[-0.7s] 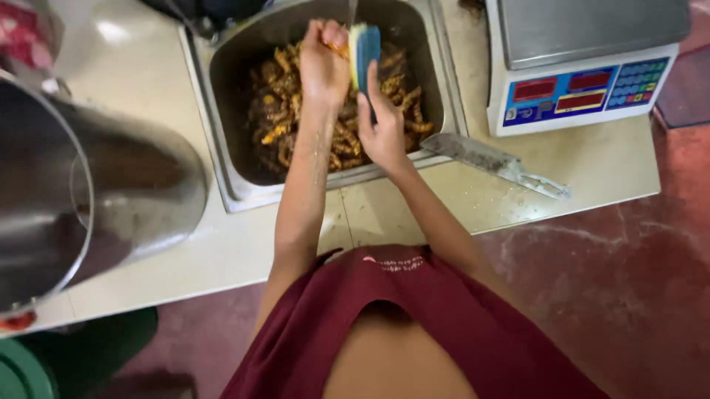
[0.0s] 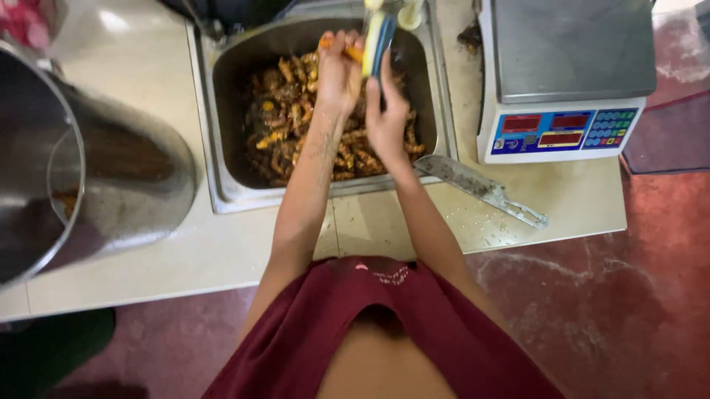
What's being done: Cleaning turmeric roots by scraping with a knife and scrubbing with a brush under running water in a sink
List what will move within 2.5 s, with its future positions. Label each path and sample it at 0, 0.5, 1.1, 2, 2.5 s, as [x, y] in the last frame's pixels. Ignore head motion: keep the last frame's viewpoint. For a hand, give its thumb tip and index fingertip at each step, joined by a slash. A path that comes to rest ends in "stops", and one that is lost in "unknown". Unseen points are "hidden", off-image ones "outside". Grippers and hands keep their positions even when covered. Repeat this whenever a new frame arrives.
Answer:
blue scrub brush with pale yellow bristles: [377, 44] [374, 61] [372, 96] [379, 51] [367, 77]
orange turmeric root: [345, 49] [343, 55] [344, 75] [351, 55] [348, 50]
left hand: [345, 35]/[335, 36] [344, 38]/[329, 38] [341, 60]/[330, 50] [324, 23]/[337, 40] [323, 8]/[338, 26]
right hand: [368, 86]/[382, 57] [369, 100]/[384, 73] [372, 130]/[381, 103] [370, 87]/[383, 61] [363, 111]/[376, 85]

